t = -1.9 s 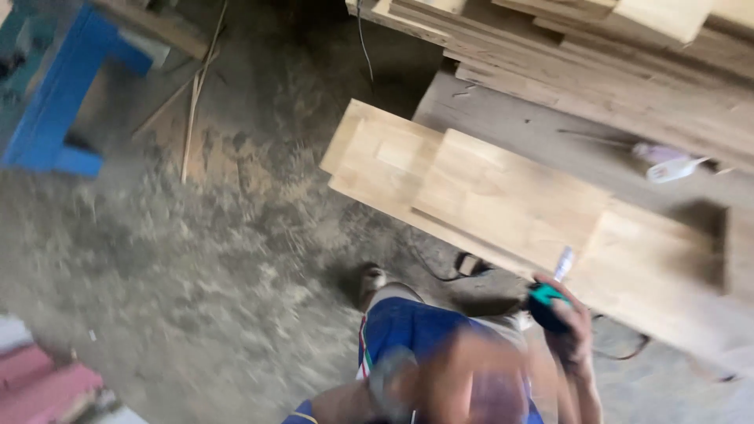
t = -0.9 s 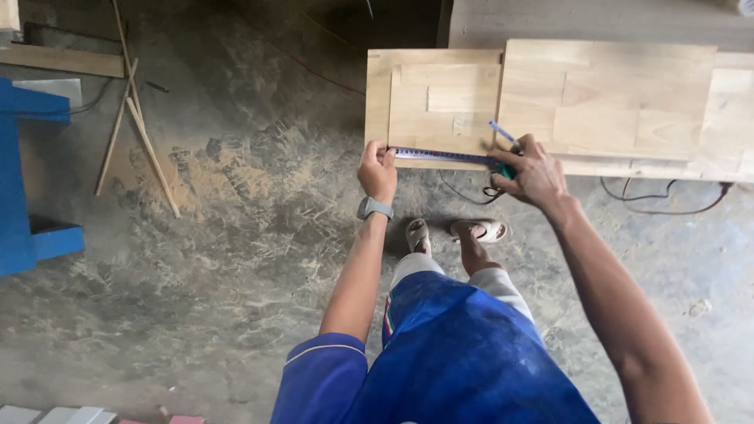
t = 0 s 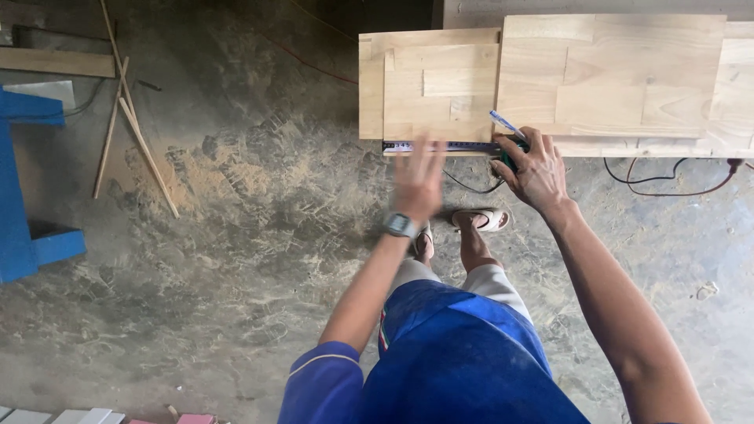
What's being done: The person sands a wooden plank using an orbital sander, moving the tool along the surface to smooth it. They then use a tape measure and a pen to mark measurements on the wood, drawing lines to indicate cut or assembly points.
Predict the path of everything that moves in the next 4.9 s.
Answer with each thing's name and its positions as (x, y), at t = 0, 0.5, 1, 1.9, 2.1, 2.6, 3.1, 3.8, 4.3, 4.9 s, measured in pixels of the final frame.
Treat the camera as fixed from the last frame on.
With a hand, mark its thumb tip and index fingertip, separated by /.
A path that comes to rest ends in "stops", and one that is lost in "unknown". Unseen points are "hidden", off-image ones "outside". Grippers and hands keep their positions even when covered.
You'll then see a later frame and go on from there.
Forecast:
green and black tape measure: (509, 151) (509, 156) (501, 158) (494, 161) (499, 160) (499, 163) (519, 162) (522, 165) (493, 158) (416, 146)
blue and white pen: (508, 125) (504, 127) (492, 132) (491, 126) (500, 116) (514, 87) (469, 116) (455, 153) (447, 155) (458, 148)
left hand: (433, 163)/(440, 137) (454, 174)/(457, 138) (460, 172)/(456, 137) (456, 168)/(453, 141) (457, 167)/(453, 140) (460, 163)/(453, 141) (468, 181)/(460, 167) (472, 186)/(464, 172) stops
right hand: (494, 163)/(497, 139) (494, 163)/(504, 138) (488, 161)/(495, 145) (481, 170)/(494, 136) (481, 165)/(499, 128) (507, 117)/(520, 96) (436, 126)/(436, 126) (428, 143)/(430, 146) stops

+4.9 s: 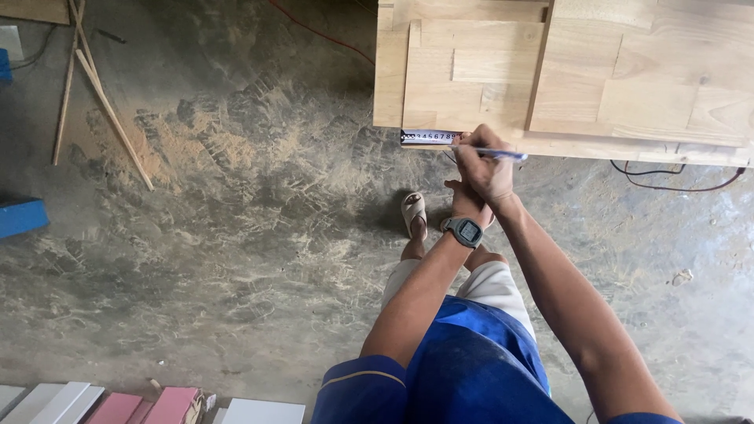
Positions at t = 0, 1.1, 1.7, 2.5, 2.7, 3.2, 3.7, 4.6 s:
green and black tape measure: (430, 138) (430, 139) (430, 140) (427, 139) (427, 139) (502, 158) (487, 160) (643, 248)
blue and white pen: (489, 152) (485, 158) (485, 156) (474, 155) (474, 156) (556, 205) (493, 178) (739, 278)
left hand: (486, 191)/(477, 172) (490, 198)/(479, 176) (491, 201)/(480, 177) (492, 204)/(480, 178) (492, 206)/(480, 178) (480, 169)/(478, 141) (471, 169)/(473, 142) (588, 209)/(616, 160)
right hand: (455, 144)/(457, 147) (458, 147)/(456, 148) (455, 149)/(454, 150) (448, 152)/(448, 146) (447, 152)/(447, 147) (531, 163)/(524, 168) (474, 164)/(484, 153) (716, 234)/(707, 230)

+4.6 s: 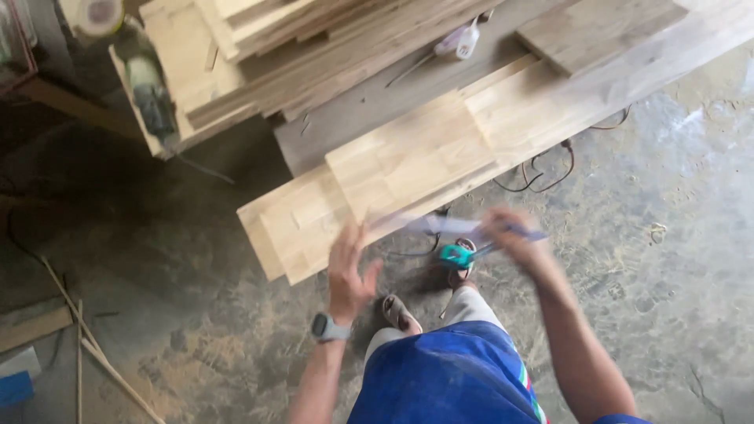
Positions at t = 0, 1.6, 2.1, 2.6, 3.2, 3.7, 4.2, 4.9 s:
green and black tape measure: (456, 256) (594, 75) (590, 79) hidden hidden hidden hidden hidden
blue and white pen: (518, 239) (608, 76) (556, 114) (499, 155) (460, 188) stops
short light wooden board: (409, 159) (409, 159) (409, 159) (422, 155) (395, 182) (383, 188) stops
left hand: (381, 258)/(368, 225) (379, 222)/(347, 200) (383, 221)/(350, 202) (387, 222)/(356, 206) (354, 265)/(321, 246) (348, 262)/(326, 248) (351, 258)/(327, 245) (352, 257)/(326, 243)
right hand: (481, 223)/(482, 222) (640, 42)/(635, 45) (600, 65)/(594, 69) (501, 149)/(502, 122) (442, 214)/(455, 177) (444, 209)/(448, 183) (437, 212)/(449, 183) (449, 203)/(451, 181)

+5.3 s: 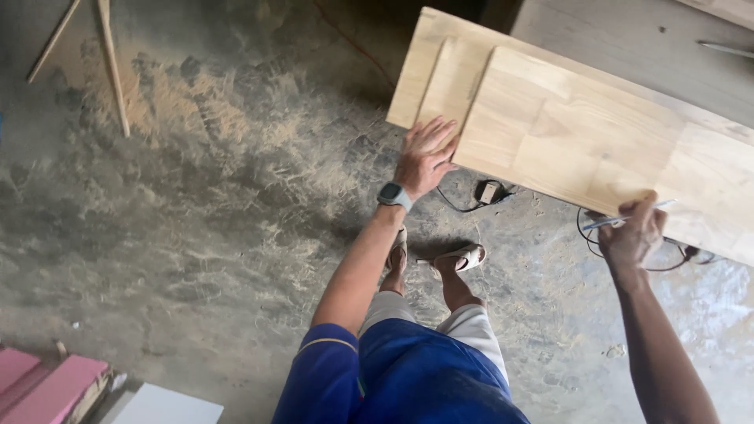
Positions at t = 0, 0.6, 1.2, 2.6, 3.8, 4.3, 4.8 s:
blue and white pen: (624, 217) (609, 214) (684, 222) (642, 220) (646, 219) (640, 216) (680, 279)
short light wooden board: (565, 135) (559, 132) (606, 144) stops
left hand: (459, 164)/(461, 140) (454, 161)/(458, 138) (561, 209)/(598, 166) (552, 193)/(587, 170) (550, 194)/(581, 169) (550, 194)/(583, 170) (568, 204)/(591, 170)
right hand: (603, 213)/(640, 195) (587, 211)/(613, 208) (665, 217)/(658, 204) (628, 214)/(626, 214) (631, 214)/(629, 216) (621, 212)/(619, 214) (667, 261)/(653, 262)

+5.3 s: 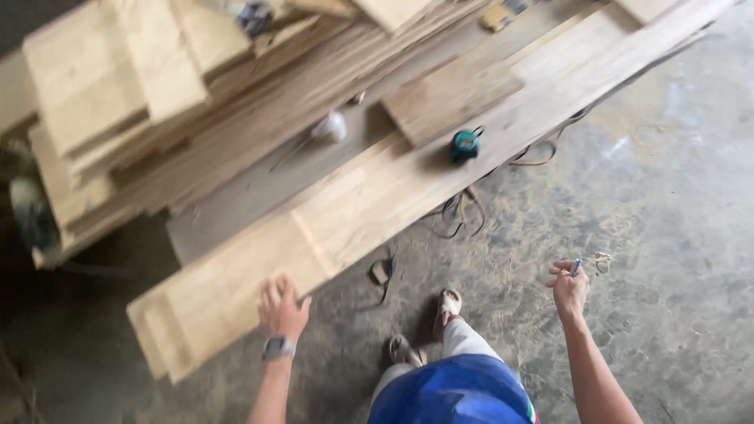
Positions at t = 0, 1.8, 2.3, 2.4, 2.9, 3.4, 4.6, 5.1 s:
blue and white pen: (575, 269) (637, 144) outside outside outside hidden hidden hidden
right hand: (563, 273)/(553, 264) (610, 142)/(603, 142) outside outside outside outside unknown

